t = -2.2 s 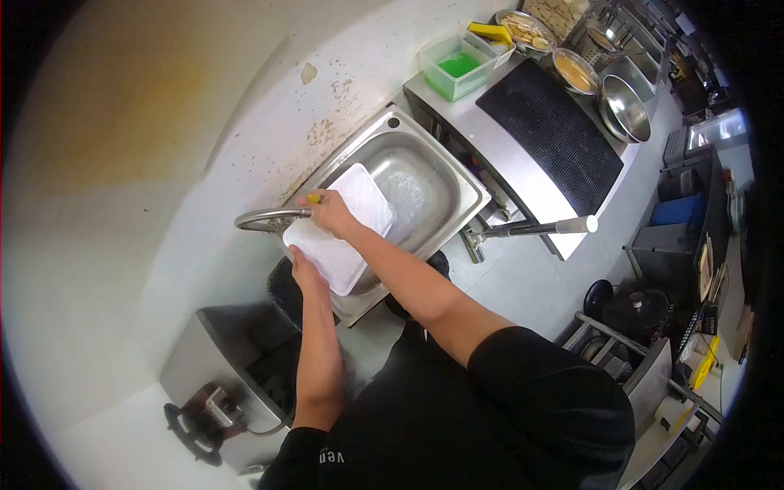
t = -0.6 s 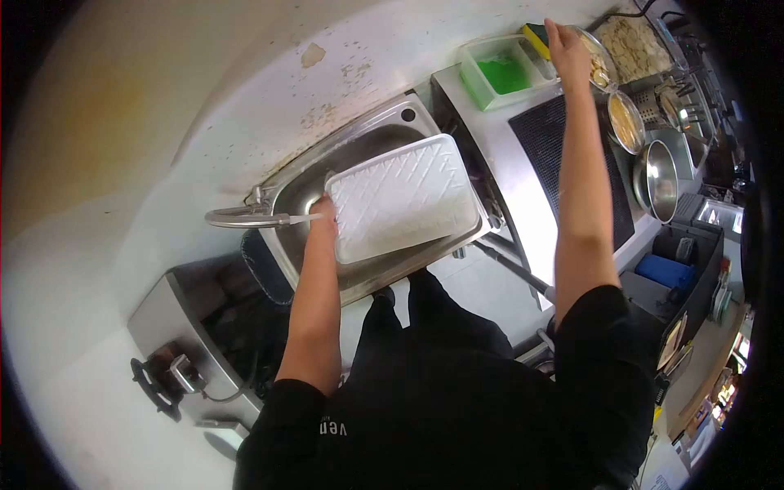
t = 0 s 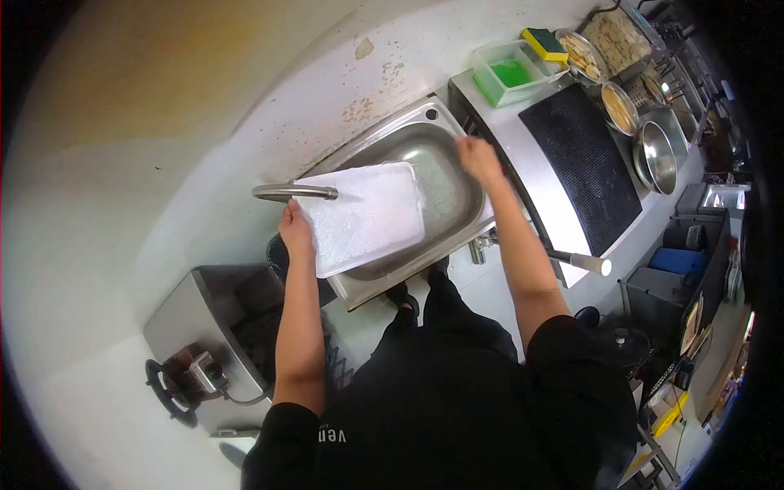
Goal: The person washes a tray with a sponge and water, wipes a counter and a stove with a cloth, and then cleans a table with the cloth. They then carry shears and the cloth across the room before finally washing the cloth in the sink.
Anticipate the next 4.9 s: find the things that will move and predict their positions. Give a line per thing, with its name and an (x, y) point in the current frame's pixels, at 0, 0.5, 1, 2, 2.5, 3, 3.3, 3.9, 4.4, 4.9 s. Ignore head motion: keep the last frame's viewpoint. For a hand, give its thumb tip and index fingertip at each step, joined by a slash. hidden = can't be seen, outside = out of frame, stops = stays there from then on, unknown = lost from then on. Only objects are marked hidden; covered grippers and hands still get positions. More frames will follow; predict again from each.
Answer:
white plastic tray: (361, 217) (375, 237) (350, 190) (408, 206) (369, 234) (378, 206) (426, 167) (346, 225) (358, 218) (437, 177)
left hand: (290, 197)/(304, 202) (346, 255)/(341, 253) (321, 246)/(316, 238) (339, 199)/(339, 188) (314, 221)/(310, 210) (309, 218)/(314, 216) (356, 180)/(354, 179) (305, 231)/(303, 208) (311, 283)/(328, 270) (373, 198)/(371, 185)
right hand: (458, 133)/(462, 139) (419, 209)/(425, 204) (409, 164)/(406, 154) (465, 185)/(461, 175) (326, 221)/(336, 209) (415, 160)/(415, 155) (468, 133)/(466, 122) (396, 174)/(391, 191) (397, 186)/(404, 181) (440, 169)/(439, 147)

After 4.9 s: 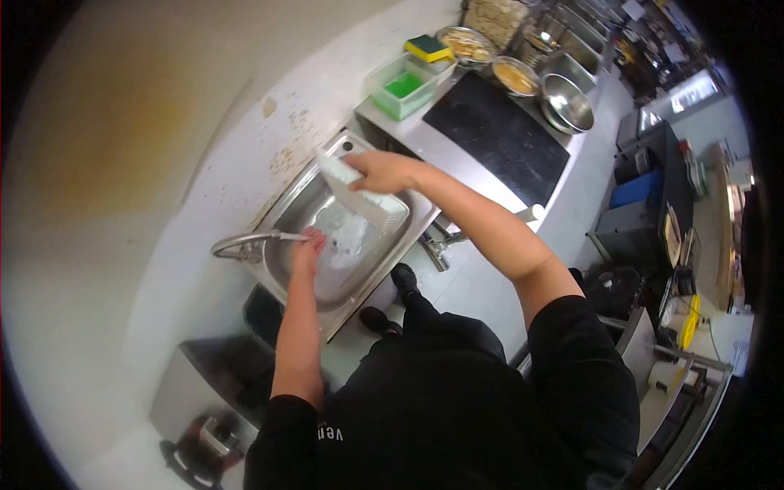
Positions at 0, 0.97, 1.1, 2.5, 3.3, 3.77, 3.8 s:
white plastic tray: (361, 196) (508, 135) stops
left hand: (317, 234)/(313, 223) (319, 198)/(313, 217) (313, 195)/(310, 213) (256, 241)/(250, 237) (516, 315)/(525, 296) (608, 268)/(621, 254) (608, 263)/(622, 249)
right hand: (351, 183)/(346, 166) (569, 131)/(581, 132) (504, 113)/(495, 114) (322, 302)/(315, 271) (541, 359)/(534, 337) (596, 288)/(593, 280) (600, 289)/(597, 282)

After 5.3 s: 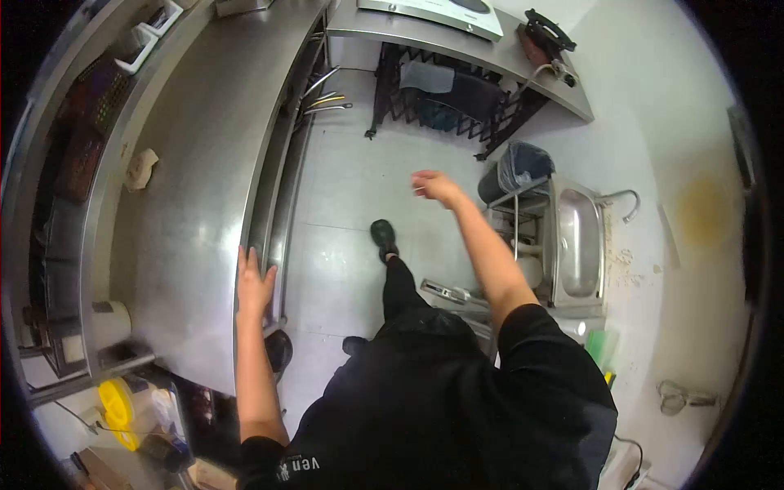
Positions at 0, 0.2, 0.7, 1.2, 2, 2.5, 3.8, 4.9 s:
gray and yellow cloth: (426, 77) (426, 77) (426, 77) (424, 53) (456, 36) (364, 13) (496, 45) (325, 26)
left hand: (272, 264)/(251, 246) (253, 221)/(233, 207) (250, 197)/(226, 204) (247, 205)/(225, 204) (252, 196)/(242, 202) (304, 8)/(300, 12) (436, 28)/(431, 29) (325, 67)/(317, 77)
right hand: (413, 177)/(412, 175) (457, 118)/(454, 121) (446, 74)/(448, 80) (419, 49)/(429, 56) (442, 30)/(448, 31) (355, 15)/(355, 13) (484, 41)/(488, 41) (314, 13)/(312, 18)

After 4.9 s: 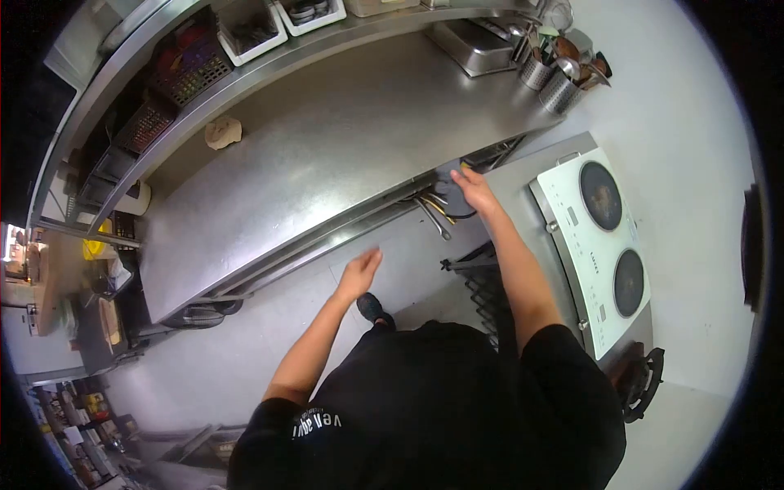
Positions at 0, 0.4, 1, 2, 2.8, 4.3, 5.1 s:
gray and yellow cloth: (458, 187) (404, 184) (499, 200) (177, 353) (110, 428) (77, 422) (79, 434)
left hand: (380, 252)/(376, 245) (372, 174)/(377, 179) (468, 190)/(455, 171) (169, 368)/(168, 368) (118, 445)/(116, 444) (78, 425)/(78, 423) (80, 436)/(81, 437)
right hand: (456, 166)/(456, 165) (431, 166)/(428, 164) (514, 200)/(528, 184) (174, 339)/(162, 328) (104, 409)/(104, 412) unknown

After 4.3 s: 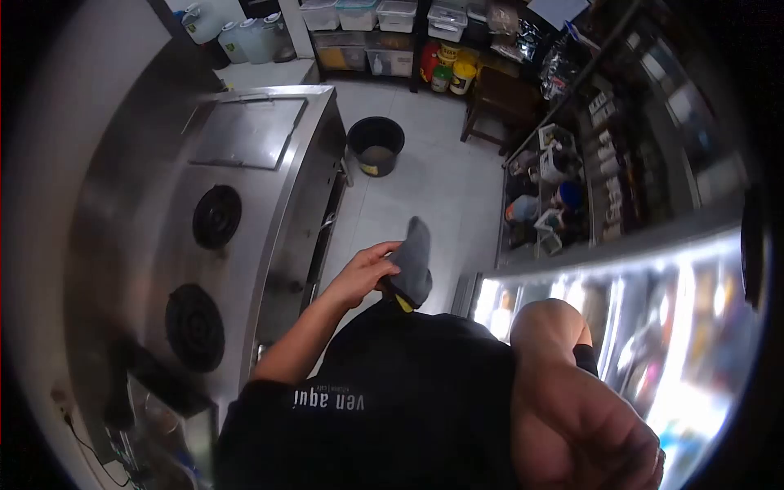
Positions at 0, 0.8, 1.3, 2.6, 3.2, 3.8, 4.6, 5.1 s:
gray and yellow cloth: (412, 265) (408, 72) (336, 27) (188, 20) (142, 56) (117, 73) (94, 115) (87, 127)
left hand: (396, 265)/(405, 244) (392, 25)/(389, 24) outside outside (130, 35)/(128, 38) (104, 58)/(104, 61) (81, 105)/(81, 108) (75, 120)/(75, 124)
right hand: outside outside outside outside (134, 34)/(127, 38) (107, 55)/(105, 57) (83, 101)/(85, 105) (75, 117)/(75, 118)

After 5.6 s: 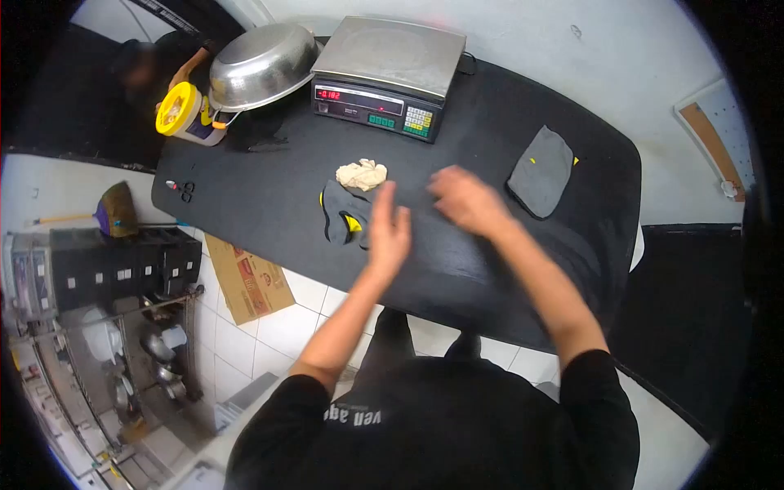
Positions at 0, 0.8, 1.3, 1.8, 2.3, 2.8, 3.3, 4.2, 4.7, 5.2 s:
gray and yellow cloth: (541, 171) (541, 171) (541, 171) (541, 171) (541, 171) (543, 182) (516, 239) (550, 171) (537, 173) (537, 173)
darker gray and yellow cloth: (345, 214) (484, 116) (462, 236) (453, 249) (591, 327) (620, 221) (452, 147) (625, 222) (419, 264) (349, 196)
crumpled beige rag: (361, 174) (318, 194) hidden hidden hidden (514, 217) (501, 306) (532, 173) (316, 282) (219, 231)
left hand: (404, 207)/(392, 181) (338, 198)/(335, 179) (343, 199)/(344, 182) (354, 199)/(355, 185) (454, 200)/(460, 190) (525, 213)/(529, 183) (514, 294)/(528, 273) (547, 176)/(527, 149) (327, 276)/(306, 255) (221, 234)/(216, 220)
right hand: (444, 200)/(438, 183) (479, 98)/(487, 87) (484, 257)/(483, 237) (453, 282)/(464, 265) (582, 320)/(595, 322) (618, 226)/(623, 222) (473, 154)/(468, 141) (620, 223)/(627, 215) (403, 294)/(397, 274) (334, 216)/(331, 204)

